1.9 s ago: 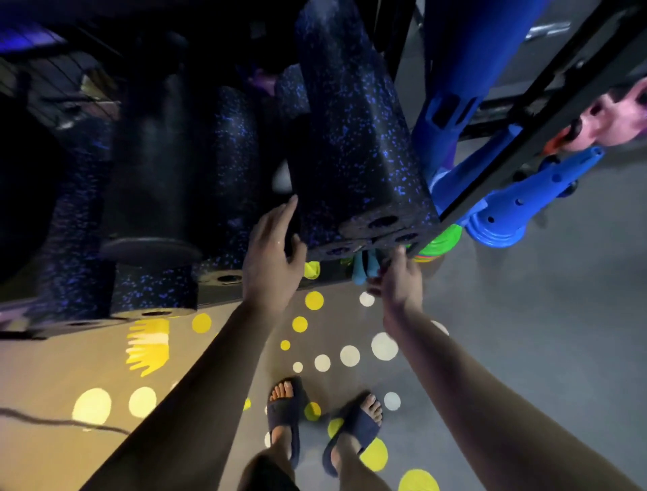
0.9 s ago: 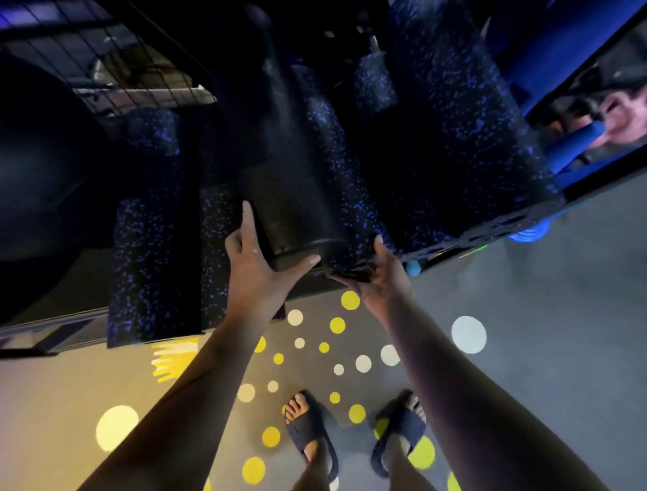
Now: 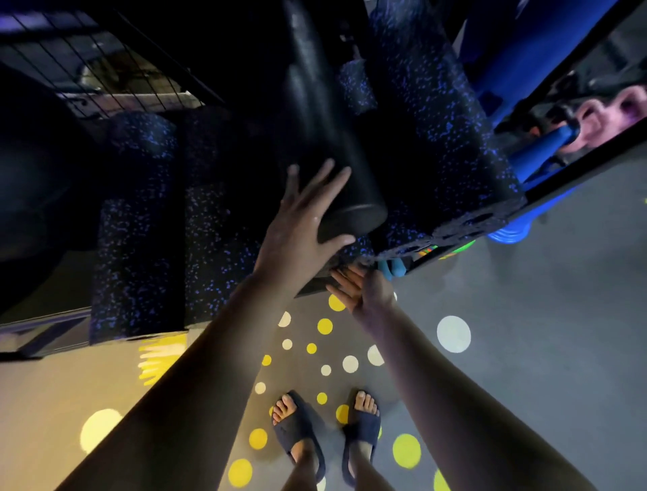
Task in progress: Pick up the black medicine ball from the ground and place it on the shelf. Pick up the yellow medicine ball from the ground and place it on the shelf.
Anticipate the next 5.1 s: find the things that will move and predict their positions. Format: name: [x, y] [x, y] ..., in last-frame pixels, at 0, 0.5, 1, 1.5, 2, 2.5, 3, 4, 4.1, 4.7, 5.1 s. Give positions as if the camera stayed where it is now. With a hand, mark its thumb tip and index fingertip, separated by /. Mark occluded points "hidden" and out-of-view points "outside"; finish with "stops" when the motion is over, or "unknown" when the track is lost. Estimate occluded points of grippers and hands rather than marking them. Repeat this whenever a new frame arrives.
smooth black foam roller: [321, 127] [366, 130] [369, 125] [371, 148] [368, 146] [360, 156] [360, 156] [360, 156] [360, 156] [360, 156] hidden
blue-speckled foam roller: [136, 225] [136, 225] [136, 225] [136, 225] [136, 225] [130, 226] [137, 222] [165, 189] [166, 189] [140, 192] [140, 192]
blue-speckled foam roller: [215, 218] [215, 218] [215, 218] [215, 218] [215, 218] [215, 218] [224, 205] [248, 184] [248, 184] [239, 183] [239, 183]
blue-speckled foam roller: [352, 250] [302, 178] stops
left hand: [351, 236]/[341, 165] [385, 233]/[344, 158] [355, 239]/[338, 192] [352, 264]/[338, 211] [366, 249]/[344, 208] [178, 328]/[165, 304] [156, 345]/[119, 283] [194, 290]/[161, 227] [193, 290]/[162, 226] outside outside
right hand: [359, 264]/[343, 263] [384, 259]/[382, 253] [446, 224]/[444, 175] [432, 248]/[436, 201] [424, 235]/[435, 197] [257, 321]/[268, 331] [222, 280]/[221, 292] [257, 257]/[258, 264] [258, 258]/[256, 266] [122, 299]/[132, 317] outside

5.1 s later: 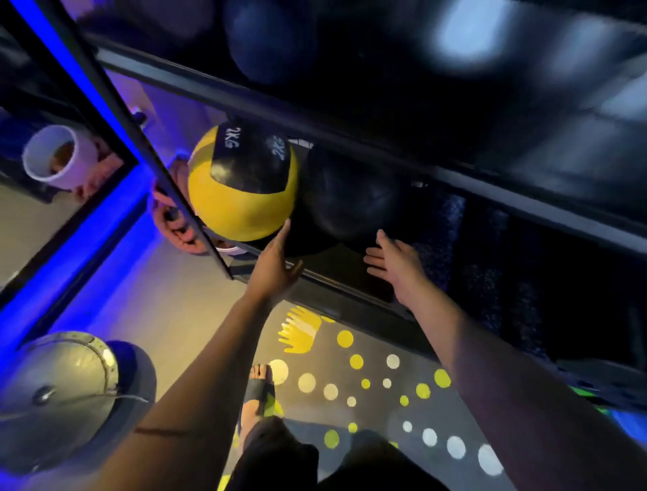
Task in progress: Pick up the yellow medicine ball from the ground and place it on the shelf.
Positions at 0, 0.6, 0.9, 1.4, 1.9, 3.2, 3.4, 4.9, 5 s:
black 3KG medicine ball: [356, 192] [356, 192] [346, 198] [362, 203] [348, 232] [378, 205] [378, 204] stops
left hand: [301, 261]/[286, 218] [257, 209]/[254, 189] [268, 219]/[263, 197] [287, 233]/[284, 219] [322, 223]/[289, 209] [319, 228]/[316, 232] [314, 236]/[312, 239] [311, 243]/[313, 234] [317, 240]/[321, 233]
right hand: [378, 233]/[373, 241] [306, 209]/[330, 195] [334, 193]/[364, 171] [337, 235]/[365, 213] [365, 202]/[390, 195] [352, 237]/[392, 205] [351, 234]/[391, 202] [392, 221]/[403, 228] [401, 223]/[408, 232]

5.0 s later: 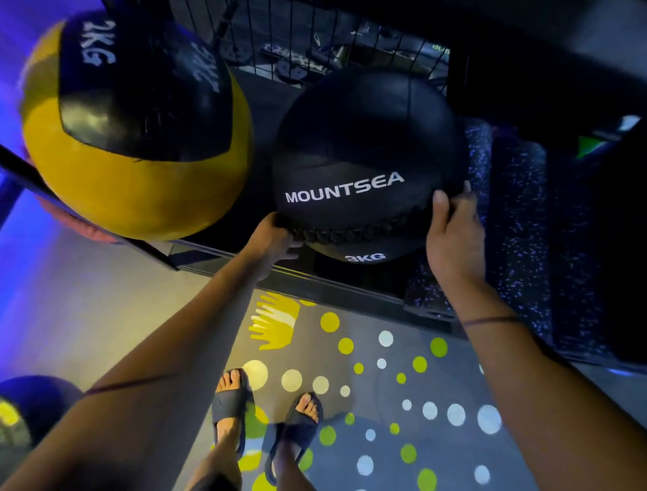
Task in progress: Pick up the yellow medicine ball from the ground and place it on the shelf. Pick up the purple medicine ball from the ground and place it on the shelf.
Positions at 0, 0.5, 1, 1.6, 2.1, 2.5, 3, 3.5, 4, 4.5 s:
black 3KG medicine ball: [370, 165] [367, 167] [368, 168] [360, 192] [337, 189] [337, 189] [337, 189] [316, 180] [324, 161] [309, 162]
yellow and black 2KG medicine ball: [136, 126] [136, 126] [136, 126] [136, 126] [128, 129] [126, 123] [135, 103] [129, 103] [139, 133] [139, 136]
left hand: [290, 231]/[294, 217] [290, 232]/[290, 233] [265, 199]/[267, 193] [267, 214]/[263, 215] [20, 198]/[11, 179] [81, 144]/[34, 116] [68, 103]/[60, 53] [105, 122]/[118, 159] [66, 216]/[57, 242] [29, 188]/[30, 215]
right hand: [437, 197]/[443, 209] [442, 200]/[445, 198] [452, 219]/[422, 250] [446, 277]/[400, 296] [133, 165]/[162, 157] [136, 117]/[171, 129] [101, 137]/[133, 149] [232, 221]/[252, 184] [267, 190]/[286, 142] [182, 77]/[204, 76]

